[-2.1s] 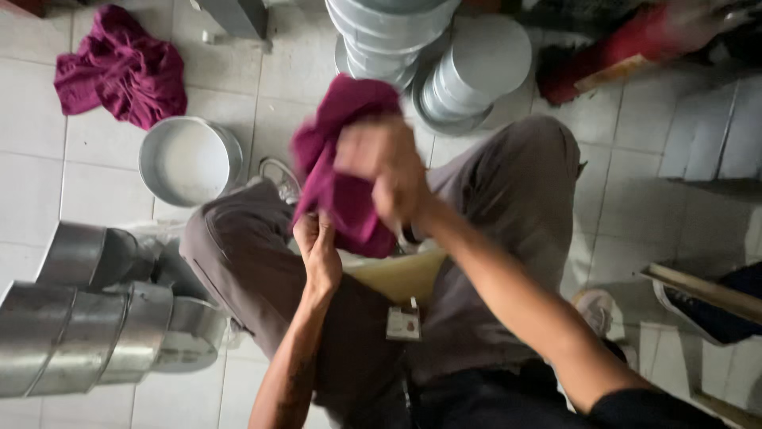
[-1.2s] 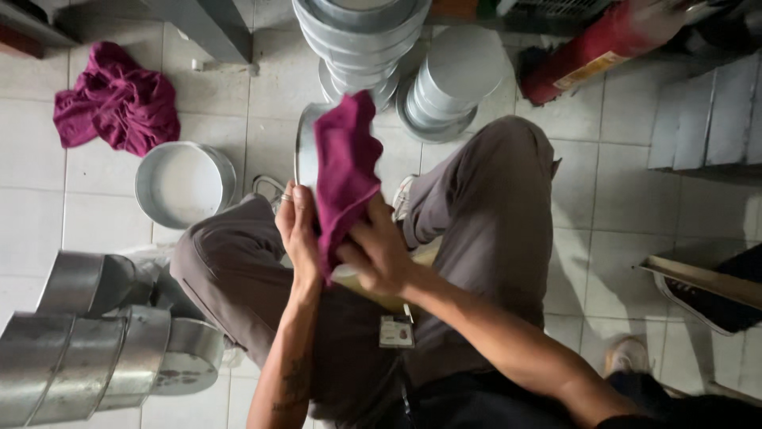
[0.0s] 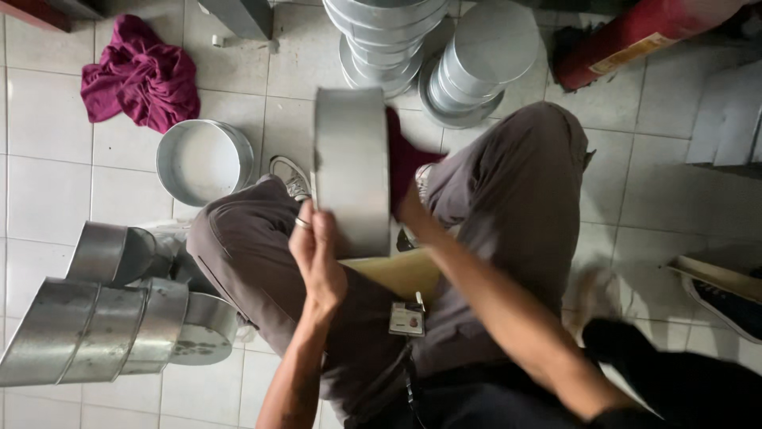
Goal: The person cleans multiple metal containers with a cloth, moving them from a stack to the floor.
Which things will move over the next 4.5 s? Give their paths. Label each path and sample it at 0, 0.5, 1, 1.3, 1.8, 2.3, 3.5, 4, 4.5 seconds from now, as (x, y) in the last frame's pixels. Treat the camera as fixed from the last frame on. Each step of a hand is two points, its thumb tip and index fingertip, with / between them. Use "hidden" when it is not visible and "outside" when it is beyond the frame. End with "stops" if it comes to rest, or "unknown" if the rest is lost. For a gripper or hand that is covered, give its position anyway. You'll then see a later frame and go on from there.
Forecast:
round metal cake pan: (351, 174) (358, 207) (353, 166) (356, 207) (373, 216) (402, 149) (352, 173) (382, 183) (352, 173)
magenta cloth: (407, 157) (388, 122) (405, 167) (357, 138) (431, 147) (390, 217) (407, 168) (343, 166) (426, 160)
left hand: (323, 222)/(338, 230) (322, 231)/(329, 247) (318, 232)/(332, 242) (330, 219)/(346, 216) (276, 207)/(291, 213) (321, 183)/(317, 140) (297, 192)/(294, 148) (305, 198)/(300, 150) (290, 193)/(284, 146)
right hand: (394, 148)/(394, 121) (374, 138)/(386, 106) (345, 182)/(340, 150) (340, 223)/(323, 196) (419, 138)/(402, 146) (384, 261)/(379, 251) (463, 155)/(440, 119) (347, 185)/(342, 180) (412, 110)/(364, 124)

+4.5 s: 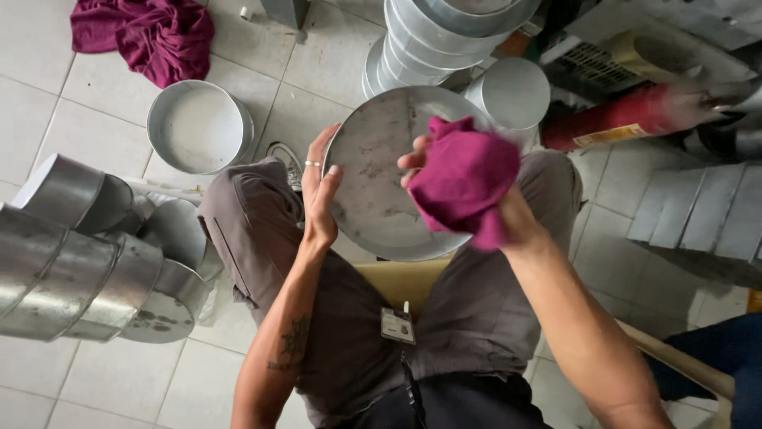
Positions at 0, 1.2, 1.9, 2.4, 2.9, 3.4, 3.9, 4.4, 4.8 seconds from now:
round metal cake pan: (399, 173) (408, 168) (424, 181) (377, 163) (371, 145) (369, 147) (381, 157) (387, 163) (390, 193)
magenta cloth: (464, 179) (569, 207) (370, 175) (412, 160) (363, 207) (359, 208) (357, 214) (358, 216) (391, 239)
left hand: (340, 177)/(337, 132) (337, 170)/(337, 128) (354, 186)/(349, 139) (337, 186)/(313, 133) (325, 185)/(295, 132) (322, 186)/(293, 135) (334, 185)/(310, 138) (337, 182)/(320, 138) (337, 161)/(336, 139)
right hand: (465, 131)/(413, 133) (547, 170)/(553, 172) (352, 210)/(365, 211) (412, 180)/(418, 176) (380, 255)/(376, 232) (385, 243)/(374, 237) (376, 247)/(367, 240) (371, 250)/(371, 246) (417, 269)/(415, 261)

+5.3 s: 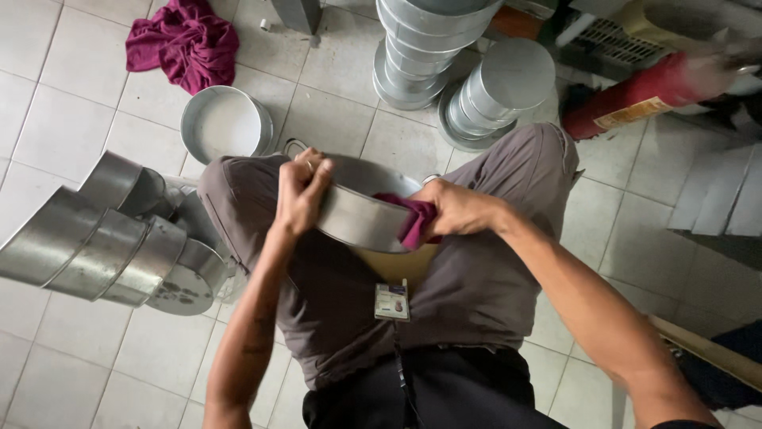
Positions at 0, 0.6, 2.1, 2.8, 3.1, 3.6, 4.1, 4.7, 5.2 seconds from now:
round metal cake pan: (367, 203) (355, 207) (367, 228) (361, 228) (352, 229) (355, 224) (373, 207) (358, 213) (358, 217)
magenta cloth: (411, 217) (400, 216) (396, 215) (418, 215) (417, 220) (421, 229) (410, 233) (418, 229) (421, 222)
left hand: (337, 171)/(325, 200) (369, 189)/(337, 213) (380, 213)/(356, 224) (351, 213)/(332, 230) (344, 207)/(327, 224) (338, 209)/(316, 226) (379, 202)/(356, 219) (337, 180)/(321, 201) (338, 183)/(324, 206)
right hand: (407, 264)/(412, 248) (391, 252)/(402, 241) (399, 239)/(414, 247) (433, 259)/(444, 254) (438, 259)/(426, 246) (416, 285)/(434, 274) (398, 276)/(412, 257) (415, 277)/(435, 260) (410, 260)/(428, 249)

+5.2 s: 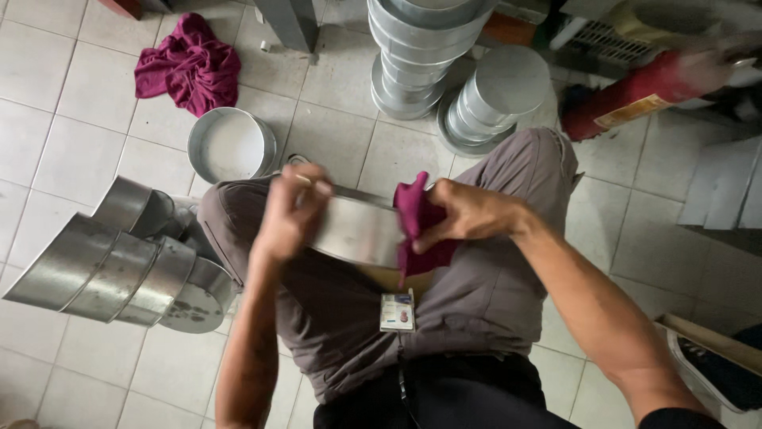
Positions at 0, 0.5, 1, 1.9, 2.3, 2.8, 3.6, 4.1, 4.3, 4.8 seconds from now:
left hand: (335, 194)/(324, 217) (382, 216)/(361, 233) (348, 200)/(331, 221) (349, 201)/(342, 210) (359, 211)/(353, 219) (376, 215)/(356, 228) (368, 209)/(337, 231) (331, 195)/(328, 205) (390, 221)/(371, 231) (341, 195)/(329, 212)
right hand: (410, 266)/(428, 255) (400, 270)/(418, 260) (407, 267)/(421, 258) (407, 262)/(423, 253) (405, 265)/(417, 256) (398, 273)/(410, 263) (405, 272)/(419, 262) (420, 266)/(428, 254) (405, 271)/(416, 260) (411, 271)/(422, 260)

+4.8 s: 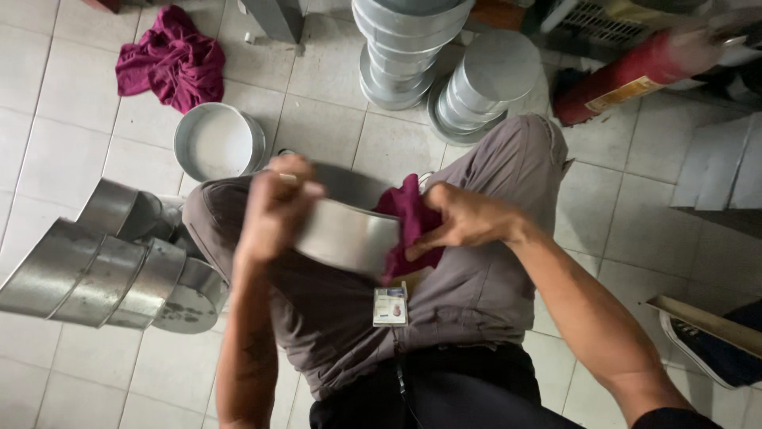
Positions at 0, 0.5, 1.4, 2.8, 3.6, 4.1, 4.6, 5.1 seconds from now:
round metal cake pan: (348, 222) (353, 223) (370, 236) (327, 228) (359, 217) (352, 226) (378, 170) (377, 174)
magenta cloth: (410, 226) (416, 226) (436, 198) (542, 220) (391, 248) (386, 257) (382, 238) (368, 165)
left hand: (326, 194)/(316, 211) (334, 201)/(327, 217) (361, 223)/(341, 241) (261, 222)/(259, 242) (356, 228)/(338, 241) (319, 199)/(313, 206) (323, 189)/(310, 137) (323, 196)/(309, 150)
right hand: (400, 268)/(411, 257) (407, 265)/(415, 259) (470, 202)/(476, 222) (571, 236)/(578, 212) (396, 283)/(404, 275) (391, 299)/(399, 292) (389, 237)/(389, 247) (375, 203)/(370, 181)

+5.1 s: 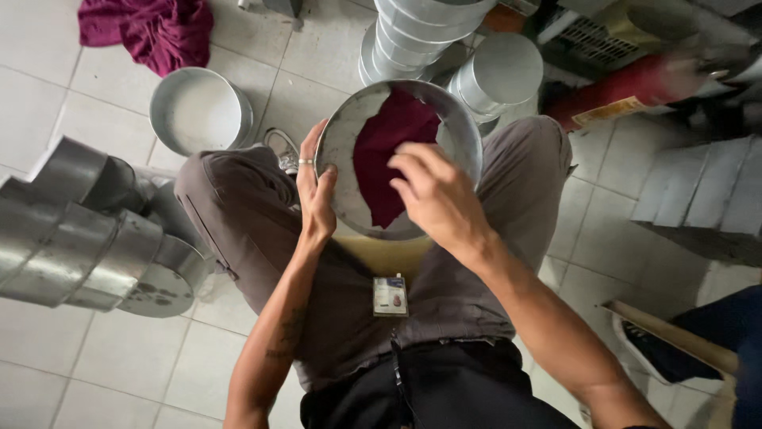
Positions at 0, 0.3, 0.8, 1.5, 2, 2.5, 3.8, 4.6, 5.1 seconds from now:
round metal cake pan: (399, 161) (407, 162) (367, 145) (379, 144) (364, 137) (365, 137) (370, 148) (342, 144) (368, 141)
magenta cloth: (391, 150) (402, 138) (408, 140) (345, 195) (346, 237) (382, 209) (388, 212) (403, 183) (367, 224)
left hand: (341, 178)/(328, 128) (346, 179)/(333, 132) (318, 168)/(295, 127) (326, 185)/(301, 138) (313, 180)/(285, 135) (310, 173)/(283, 137) (317, 173)/(288, 136) (291, 152)/(274, 110) (313, 176)/(285, 129)
right hand: (394, 190)/(392, 167) (385, 183)/(379, 146) (405, 154)/(399, 149) (353, 196)/(345, 204) (354, 246)/(374, 249) (363, 237)/(347, 219) (383, 230)/(369, 233) (404, 205)/(399, 212) (379, 235)/(371, 235)

